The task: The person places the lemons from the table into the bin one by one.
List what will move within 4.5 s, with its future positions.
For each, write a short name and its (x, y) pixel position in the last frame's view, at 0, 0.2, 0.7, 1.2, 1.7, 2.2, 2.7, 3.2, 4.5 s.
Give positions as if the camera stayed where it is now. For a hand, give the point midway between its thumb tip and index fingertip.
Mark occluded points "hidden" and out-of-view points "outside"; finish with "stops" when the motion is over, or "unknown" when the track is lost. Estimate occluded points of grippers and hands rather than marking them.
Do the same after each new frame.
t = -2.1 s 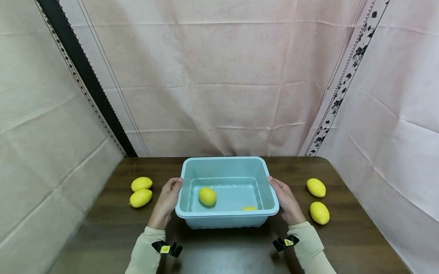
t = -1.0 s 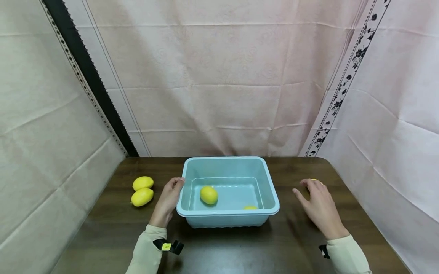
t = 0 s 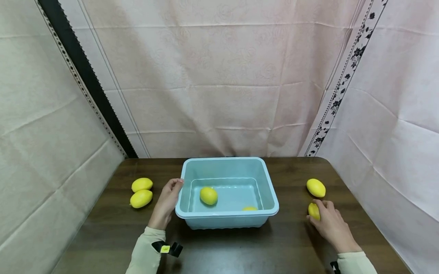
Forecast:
yellow lemon: (316, 212) (315, 212) (312, 215) (310, 215) (307, 206) (300, 195) (287, 186) (271, 181) (252, 182)
right hand: (308, 208) (308, 209) (303, 213) (301, 214) (299, 205) (293, 192) (280, 184) (264, 179) (248, 181)

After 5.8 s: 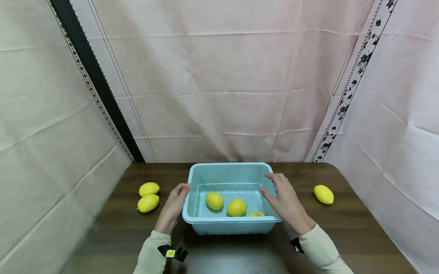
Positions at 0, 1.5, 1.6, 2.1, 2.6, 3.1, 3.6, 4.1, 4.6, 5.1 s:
left hand: (190, 186) (189, 186) (189, 186) (188, 184) (179, 179) (163, 180) (156, 193) (153, 200) stops
right hand: (261, 182) (273, 185) stops

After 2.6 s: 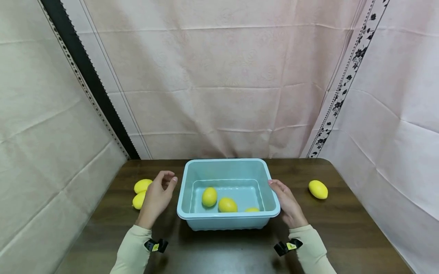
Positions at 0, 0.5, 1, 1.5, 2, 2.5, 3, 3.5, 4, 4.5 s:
yellow lemon: (141, 200) (141, 200) (141, 200) (147, 199) (149, 199) (149, 198) (152, 192) (155, 183) (169, 179) (186, 182)
left hand: (173, 176) (158, 178) (151, 190) (148, 197) (150, 198) (150, 195) (152, 189) (155, 179) (168, 176) (188, 180)

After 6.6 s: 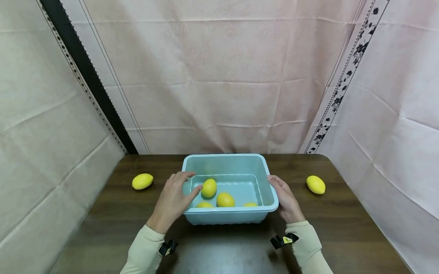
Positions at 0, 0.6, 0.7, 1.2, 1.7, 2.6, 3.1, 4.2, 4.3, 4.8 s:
yellow lemon: (142, 181) (142, 181) (142, 181) (142, 181) (142, 181) (148, 186) (152, 184) (159, 174) (160, 173) (171, 167)
left hand: (197, 181) (182, 171) (177, 169) (154, 164) (154, 171) (151, 186) (154, 183) (159, 172) (161, 172) (169, 165)

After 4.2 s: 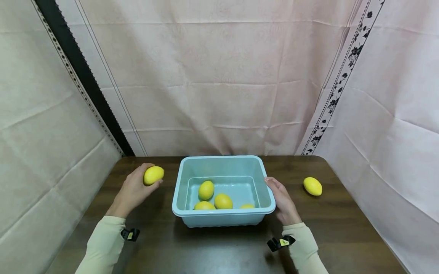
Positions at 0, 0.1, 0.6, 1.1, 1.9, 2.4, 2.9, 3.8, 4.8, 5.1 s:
yellow lemon: (154, 176) (155, 175) (165, 168) (173, 168) (190, 163) (197, 164) (202, 160) (216, 156) (222, 162) (222, 163)
left hand: (155, 174) (158, 174) (166, 167) (173, 166) (190, 165) (198, 166) (203, 162) (216, 158) (222, 163) (222, 165)

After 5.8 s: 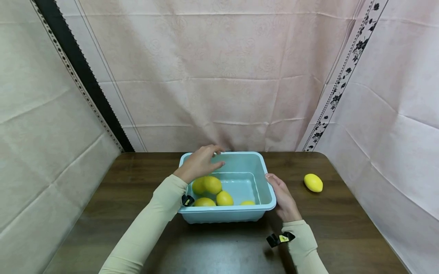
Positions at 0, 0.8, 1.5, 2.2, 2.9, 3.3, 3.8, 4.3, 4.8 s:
left hand: (223, 158) (220, 151) (198, 165) (182, 169) (178, 173) stops
right hand: (263, 175) (263, 175) (263, 175) (263, 175) (263, 175) (264, 175) (275, 171) (294, 168) (303, 172)

